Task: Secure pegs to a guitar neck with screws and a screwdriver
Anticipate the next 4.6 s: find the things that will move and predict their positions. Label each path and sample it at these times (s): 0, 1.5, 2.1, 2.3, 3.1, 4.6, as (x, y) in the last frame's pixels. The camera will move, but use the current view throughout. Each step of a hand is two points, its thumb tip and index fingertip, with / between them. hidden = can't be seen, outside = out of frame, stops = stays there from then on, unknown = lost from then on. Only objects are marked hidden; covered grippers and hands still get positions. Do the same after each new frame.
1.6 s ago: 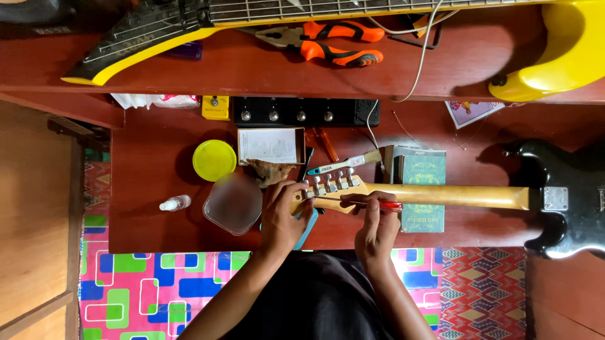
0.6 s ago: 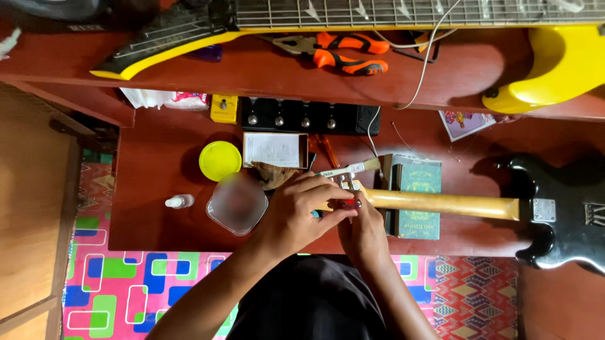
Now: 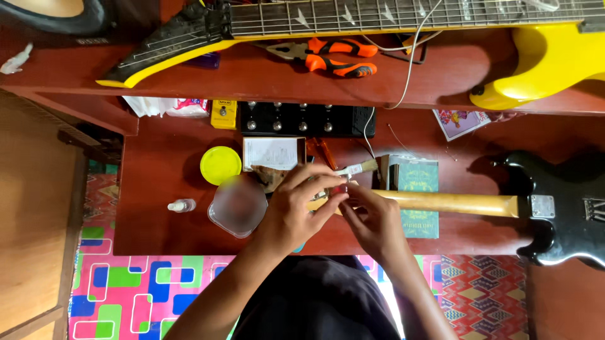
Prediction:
red-handled screwdriver: (337, 190) (335, 190) (333, 190) (338, 187) (340, 190) (232, 235)
left hand: (343, 195)/(344, 180) (347, 198)/(347, 181) (350, 195)/(343, 173) (350, 191)/(343, 176) (352, 192)/(356, 180) (254, 226)/(260, 220)
right hand: (334, 204)/(337, 189) (329, 196)/(337, 193) (333, 195)/(331, 187) (331, 190)/(334, 189) (333, 197)/(345, 198) (283, 229)/(280, 224)

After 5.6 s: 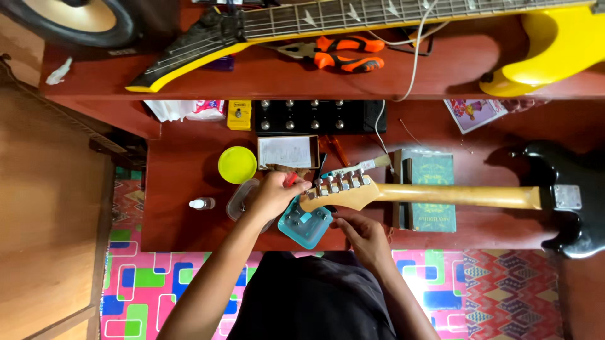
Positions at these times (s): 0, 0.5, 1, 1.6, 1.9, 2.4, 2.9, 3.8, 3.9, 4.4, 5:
red-handled screwdriver: (290, 180) (297, 180) (290, 181) (253, 270) (261, 261) (269, 258) (273, 259) (283, 222) stops
left hand: (306, 189)/(305, 189) (311, 188)/(311, 186) (311, 186)/(305, 180) (285, 250)/(286, 234) (293, 245)/(292, 229) (294, 244)/(281, 228) (295, 247)/(282, 230) (303, 207)/(298, 195) (301, 209)/(297, 196) (294, 211)/(302, 194) (294, 214)/(305, 193)
right hand: (338, 221)/(333, 215) (351, 229)/(345, 224) (347, 231)/(342, 227) (311, 242)/(314, 235) (317, 242)/(322, 234) (304, 227)/(300, 229) (306, 223)/(308, 230) (323, 199)/(322, 193) (323, 198)/(323, 195) (318, 200)/(318, 198) (314, 197)/(321, 198)

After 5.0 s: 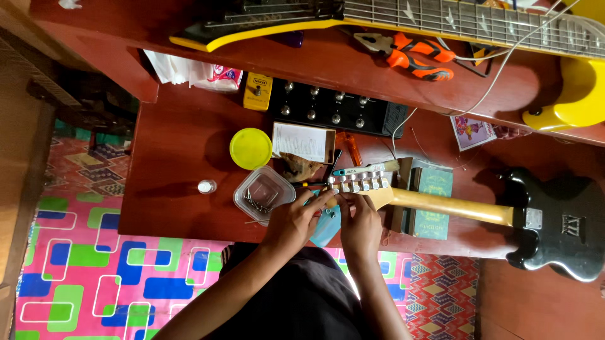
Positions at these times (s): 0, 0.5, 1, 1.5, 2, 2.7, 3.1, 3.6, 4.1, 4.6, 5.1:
red-handled screwdriver: (304, 215) (314, 205) (312, 207) (310, 208) (311, 210) (367, 236) (406, 200) (405, 199) (400, 196) (390, 192) (387, 194)
left hand: (317, 212)/(334, 192) (323, 205)/(337, 189) (322, 207)/(338, 188) (323, 206)/(336, 188) (323, 206)/(337, 189) (384, 239)/(371, 185) (347, 197)/(339, 175) (342, 198)/(336, 174) (342, 199)/(336, 175) (336, 196)/(334, 172) (409, 207)/(408, 188)
right hand: (337, 196)/(342, 198) (337, 198)/(340, 197) (339, 195)/(341, 198) (340, 196)/(345, 198) (345, 200)/(346, 198) (353, 246)/(347, 233) (409, 194)/(393, 197) (408, 190)/(394, 195) (401, 189)/(389, 194) (386, 189)/(380, 191) (370, 194)/(376, 194)

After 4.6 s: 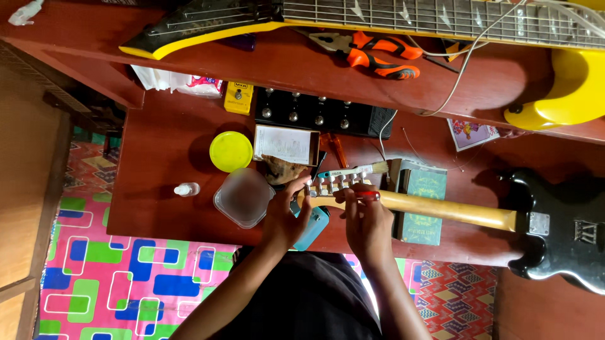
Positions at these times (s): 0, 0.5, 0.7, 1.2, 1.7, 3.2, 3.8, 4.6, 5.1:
red-handled screwdriver: (359, 195) (349, 198) (347, 191) (352, 189) (342, 187) (351, 191) (350, 188) (360, 191) (352, 185)
left hand: (311, 198)/(310, 174) (363, 211)/(361, 191) (358, 200)/(357, 186) (359, 200)/(371, 189) (360, 200)/(361, 184) (364, 197)/(367, 185) (360, 198)/(361, 177) (357, 200)/(368, 189) (353, 196)/(355, 188)
right hand: (354, 191)/(349, 193) (339, 197)/(345, 197) (342, 204)/(343, 198) (347, 196)/(352, 187) (343, 190)/(352, 190) (341, 190)/(350, 192) (337, 203)/(343, 191) (347, 191)/(358, 191) (350, 194)/(355, 189)

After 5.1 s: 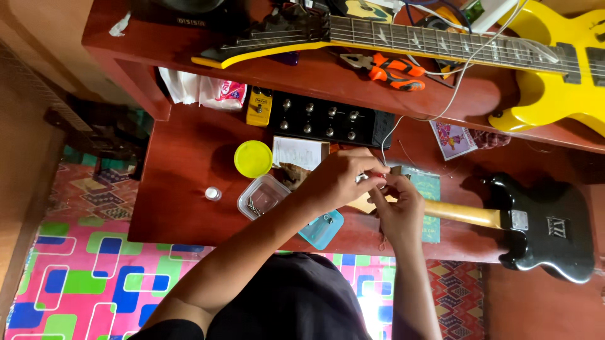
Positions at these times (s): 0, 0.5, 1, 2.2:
red-handled screwdriver: (377, 177) (380, 182) (373, 178) (302, 206)
left hand: (383, 182)/(384, 175) (391, 190)/(397, 184) (382, 184)/(384, 173) (318, 199)/(318, 187)
right hand: (372, 187)/(376, 182) (376, 186)/(380, 187) (366, 188)/(368, 184) (324, 211)/(337, 195)

